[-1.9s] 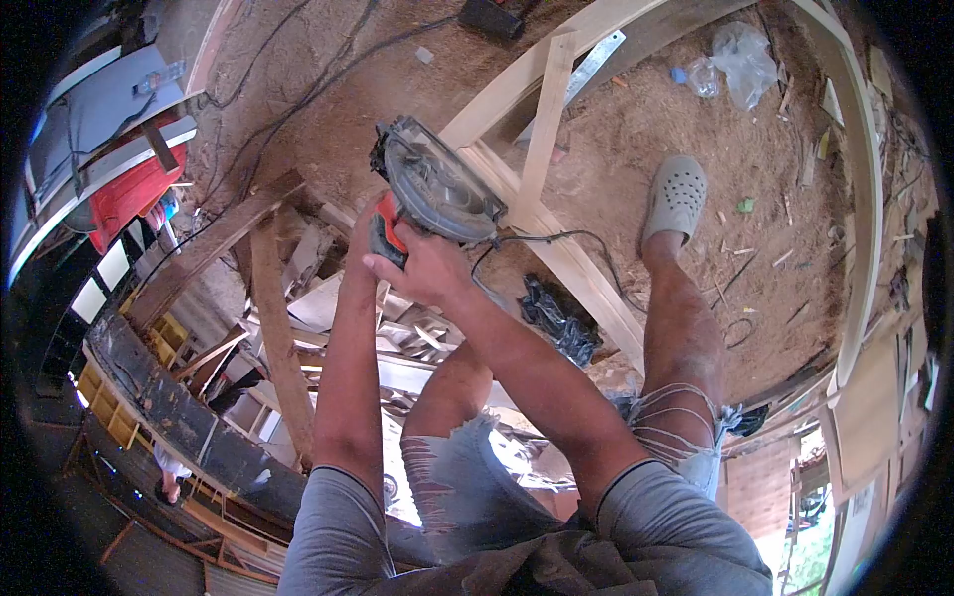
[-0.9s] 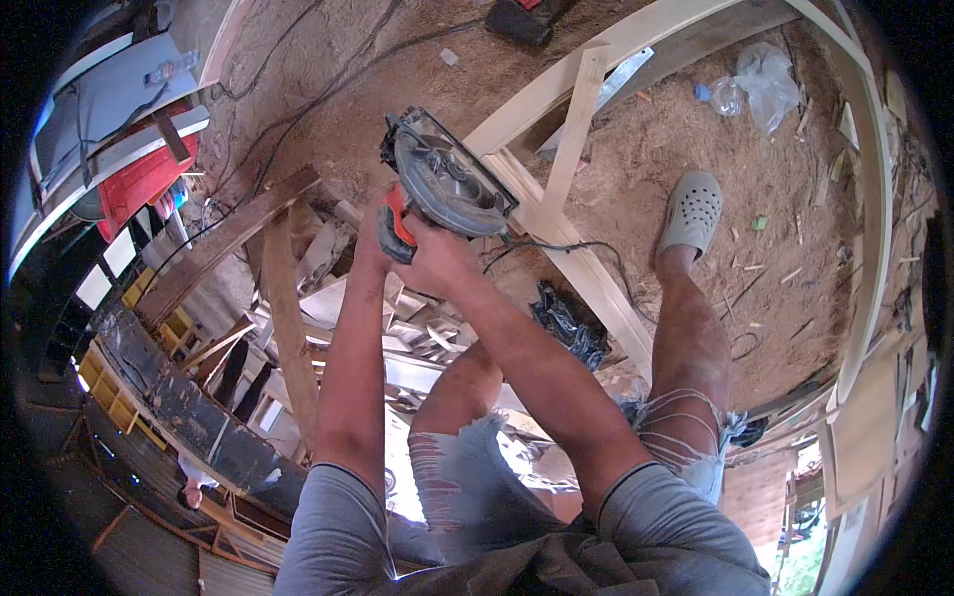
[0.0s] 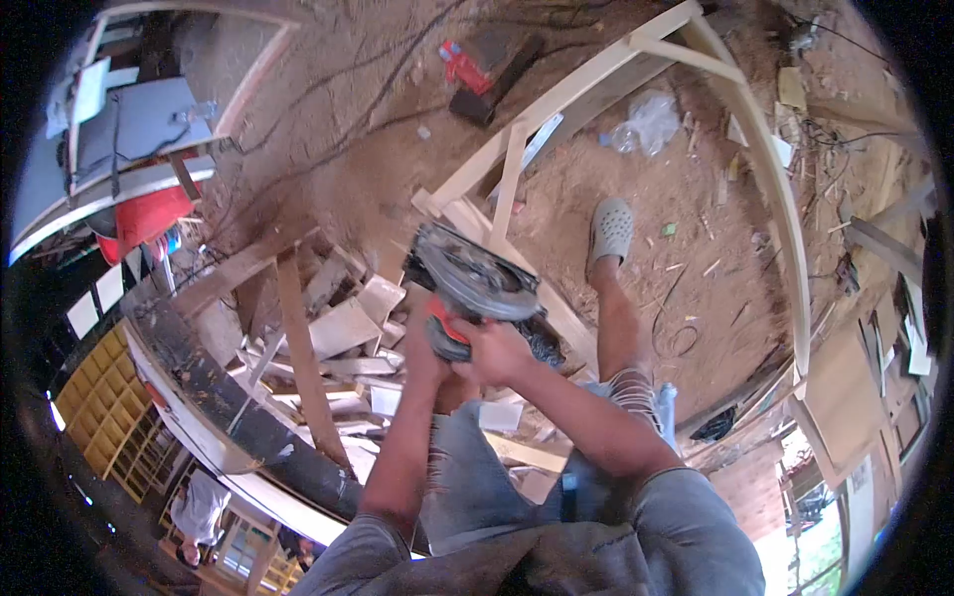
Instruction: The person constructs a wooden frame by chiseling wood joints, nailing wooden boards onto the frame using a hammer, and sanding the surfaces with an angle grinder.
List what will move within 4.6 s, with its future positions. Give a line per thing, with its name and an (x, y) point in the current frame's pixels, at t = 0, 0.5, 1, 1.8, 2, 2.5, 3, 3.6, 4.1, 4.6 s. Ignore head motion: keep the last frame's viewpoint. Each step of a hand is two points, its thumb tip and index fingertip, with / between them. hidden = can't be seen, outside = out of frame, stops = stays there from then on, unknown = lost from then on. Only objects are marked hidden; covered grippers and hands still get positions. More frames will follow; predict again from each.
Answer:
red and grey circular saw: (470, 286) (713, 265) (738, 289) (721, 244) stops
left hand: (462, 327)/(445, 301) (706, 340)/(697, 290) (815, 313)/(806, 276) (791, 192)/(781, 169) (822, 219)/(809, 195) (926, 276)/(918, 236) unknown
right hand: (456, 365)/(453, 322) (726, 341)/(737, 299) (764, 279)/(768, 282) (704, 242)/(703, 237) (761, 256)/(754, 250) (895, 301)/(886, 280) unknown

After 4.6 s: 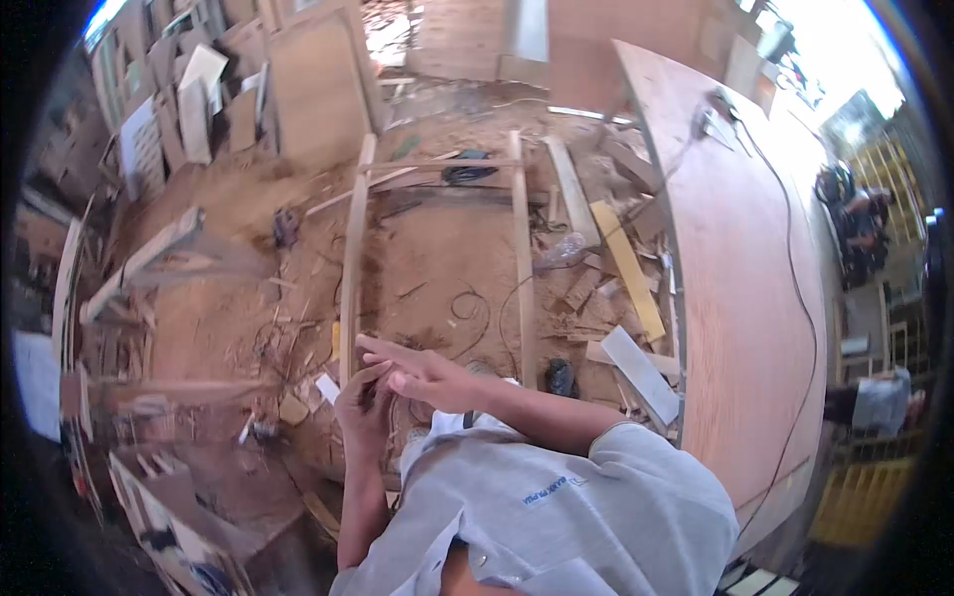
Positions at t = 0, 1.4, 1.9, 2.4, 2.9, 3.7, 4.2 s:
left hand: (395, 380)/(385, 374) (390, 407)/(381, 417) (361, 497)/(364, 504) (331, 556)/(337, 555) (346, 592)/(349, 587) outside outside
right hand: (394, 380)/(368, 338) (372, 405)/(350, 393) (339, 511)/(334, 502) (309, 575)/(315, 562) outside/(337, 592) outside outside

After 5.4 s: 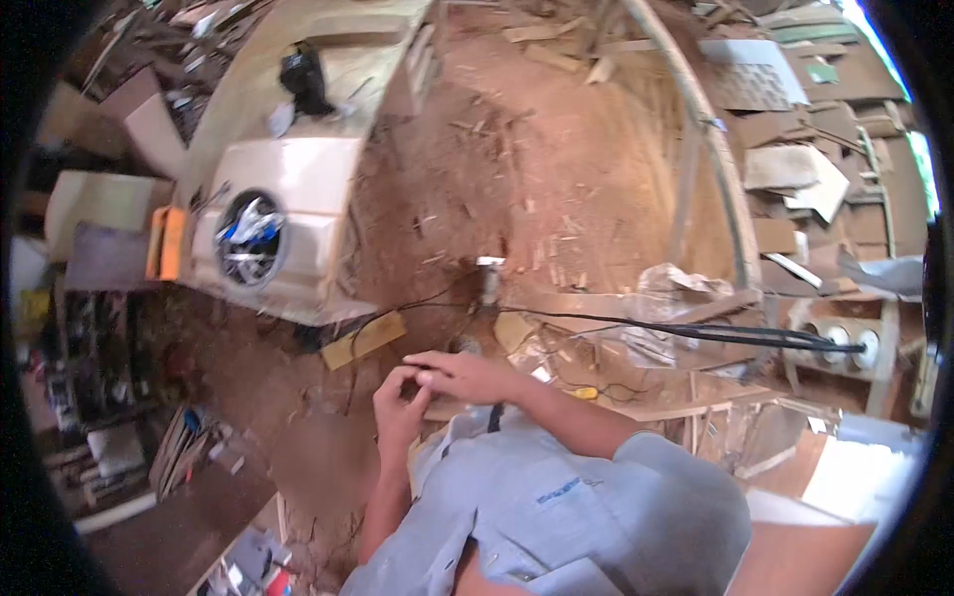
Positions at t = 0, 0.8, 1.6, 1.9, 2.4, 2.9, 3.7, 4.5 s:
wide-blade chisel: hidden (713, 120) (713, 120) (715, 121) (704, 68) (583, 102) (417, 371) (368, 590)
left hand: (429, 382)/(423, 377) (413, 188)/(405, 186) (539, 23)/(534, 29) (632, 28)/(625, 30) (688, 66)/(708, 79) (580, 95)/(583, 115) (402, 359)/(416, 369) (362, 587)/(365, 582)
right hand: (422, 379)/(411, 360) (503, 150)/(491, 149) (700, 103)/(700, 114) (706, 116)/(707, 130) (701, 66)/(707, 79) (575, 73)/(568, 90) (321, 333)/(324, 335) (290, 526)/(292, 522)

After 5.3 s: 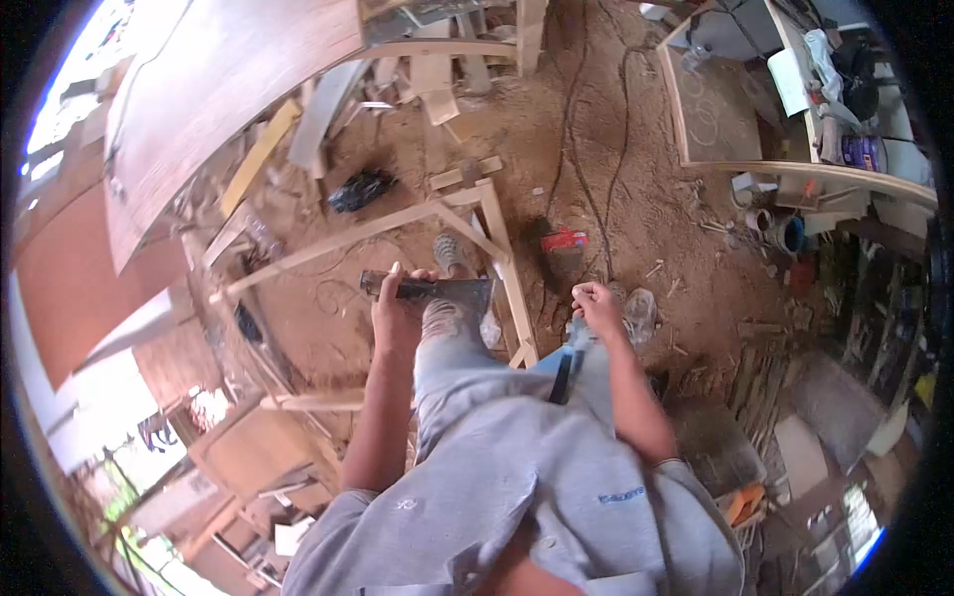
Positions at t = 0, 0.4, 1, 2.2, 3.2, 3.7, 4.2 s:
wide-blade chisel: (426, 289) (442, 175) (470, 154) (470, 153) (476, 157) (477, 163) (480, 168)
hatchet with wooden handle: (549, 253) (549, 253) (541, 248) (490, 114) (488, 124) (520, 107) (516, 122)
left hand: (395, 263)/(407, 269) (446, 173)/(446, 178) (471, 129)/(471, 134) (482, 141)/(481, 146) (487, 146)/(487, 154) (489, 149)/(490, 156) (492, 159)/(493, 165)
right hand: (577, 286)/(575, 289) (538, 275)/(541, 276) (531, 247)/(539, 248) (481, 108)/(484, 103) (492, 115)/(498, 104) (490, 105)/(498, 90) (487, 126)/(491, 111)

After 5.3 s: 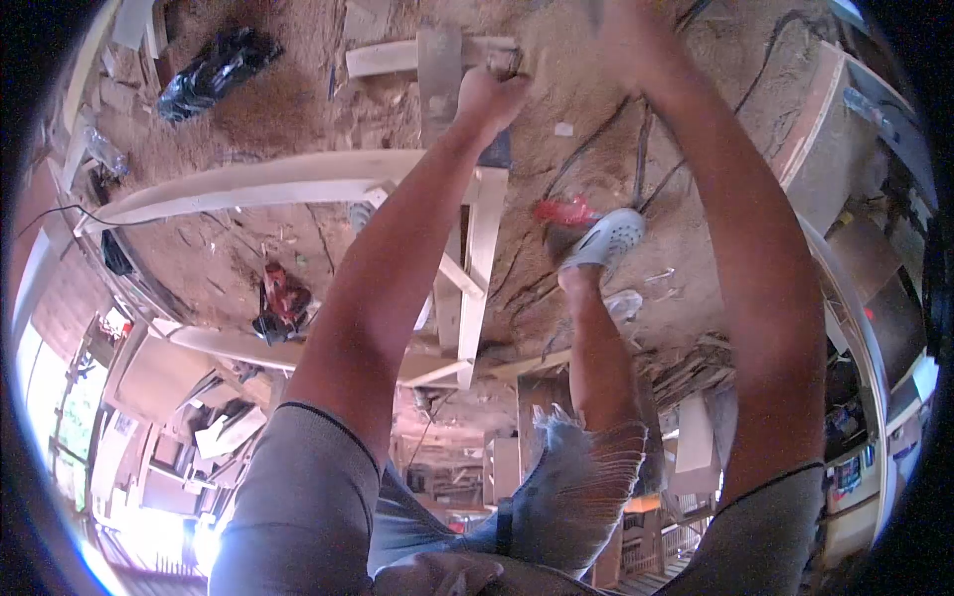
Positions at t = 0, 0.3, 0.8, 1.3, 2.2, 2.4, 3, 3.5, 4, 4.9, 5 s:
wide-blade chisel: (499, 112) (497, 119) (497, 122) (434, 117) (365, 402) (407, 463) (485, 500) (490, 483) (473, 432) (460, 402) (461, 409)
hatchet with wooden handle: (604, 18) (670, 81) (559, 52) (678, 87) (747, 374) (734, 381) (543, 511) (476, 491) (450, 464) stops
left hand: (527, 85)/(518, 96) (521, 91)/(515, 98) (523, 106)/(514, 109) (459, 81)/(452, 86) (390, 382)/(364, 378) (423, 444)/(414, 443) (466, 499)/(470, 495) (477, 484)/(485, 484) (466, 433)/(471, 432) (451, 401)/(456, 403) (452, 408)/(456, 409)
right hand: (594, 62)/(592, 32) outside (586, 89)/(594, 65) (659, 119)/(681, 105) (732, 407)/(740, 397) (717, 419)/(727, 402) (556, 519)/(562, 508) (497, 503)/(496, 501) (464, 476)/(458, 473) (445, 467)/(439, 464) (443, 462)/(438, 459)

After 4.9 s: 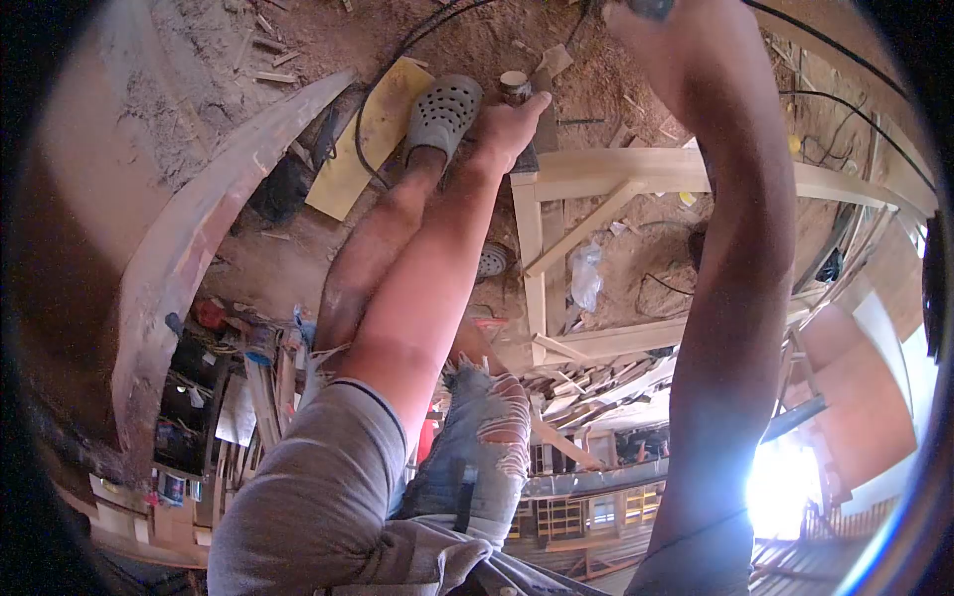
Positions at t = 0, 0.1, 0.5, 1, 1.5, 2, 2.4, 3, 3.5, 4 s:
wide-blade chisel: (517, 122) (513, 121) (508, 131) (507, 149) (520, 162) (537, 338) (516, 403) (480, 443) (587, 468) (729, 398)
hatchet with wooden handle: (644, 9) (618, 7) (549, 7) (518, 25) (625, 155) (579, 377) (522, 409) (478, 449) (577, 469) (692, 425)
left hand: (539, 97)/(528, 119) (536, 93)/(528, 118) (528, 109)/(522, 125) (525, 124)/(520, 146) (545, 116)/(540, 139) (558, 353)/(531, 340) (539, 366)/(515, 356) (593, 378)/(575, 376) (574, 475)/(564, 467) (716, 405)/(711, 398)
right hand: (623, 13)/outside outside (580, 47)/(585, 35) (570, 72)/(576, 61) (592, 218)/(620, 193) (545, 405)/(563, 388) (504, 416)/(504, 408) (476, 452)/(468, 447) (577, 488)/(573, 470) (682, 453)/(679, 441)

